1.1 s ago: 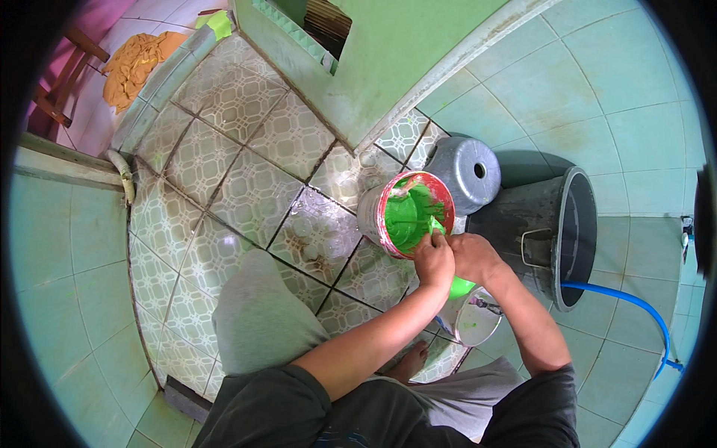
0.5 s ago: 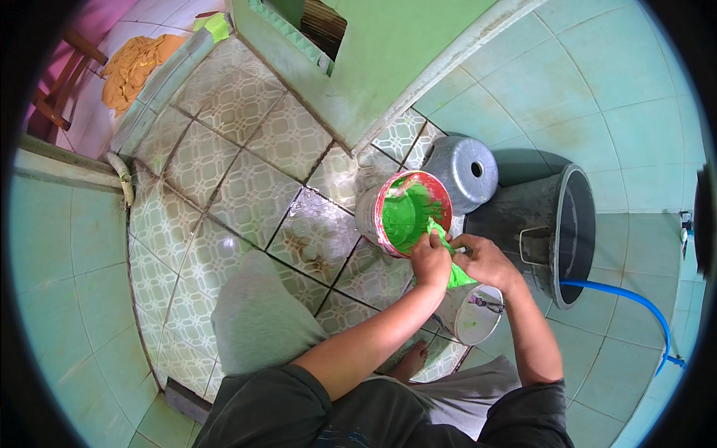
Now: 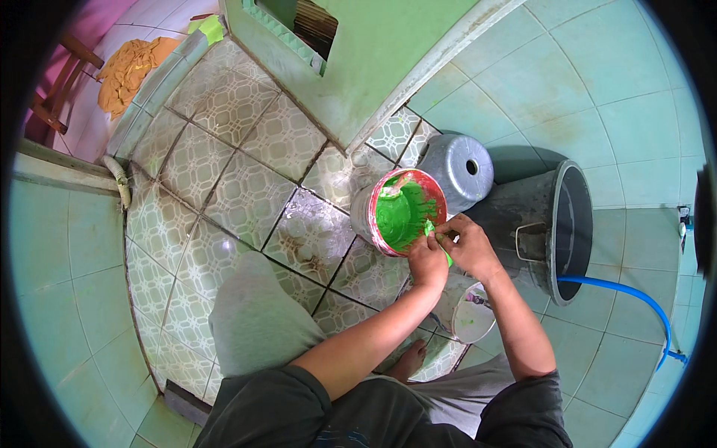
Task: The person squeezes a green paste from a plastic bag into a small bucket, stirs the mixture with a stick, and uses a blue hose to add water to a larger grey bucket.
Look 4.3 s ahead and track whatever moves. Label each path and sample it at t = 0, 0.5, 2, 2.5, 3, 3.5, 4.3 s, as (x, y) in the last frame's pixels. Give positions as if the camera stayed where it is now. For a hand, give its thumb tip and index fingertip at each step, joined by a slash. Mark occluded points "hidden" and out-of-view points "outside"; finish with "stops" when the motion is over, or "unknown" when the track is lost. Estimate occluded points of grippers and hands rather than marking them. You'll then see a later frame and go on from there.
plastic bag of green paste: (443, 251) (416, 263) (414, 263) (413, 264) (410, 261) (411, 265) (495, 314)
small green plastic scrap: hidden hidden hidden hidden (425, 225) (418, 208) (485, 210)
left hand: (430, 231)/(433, 238) (438, 238)/(442, 238) (436, 237)/(441, 240) (438, 238)/(440, 235) (431, 240)/(436, 239) (439, 254)/(444, 256) (511, 328)/(508, 325)
right hand: (440, 238)/(440, 231) (437, 238)/(442, 233) (436, 235)/(437, 231) (432, 235)/(437, 237) (425, 227)/(429, 227) (420, 211)/(421, 204) (488, 226)/(482, 202)

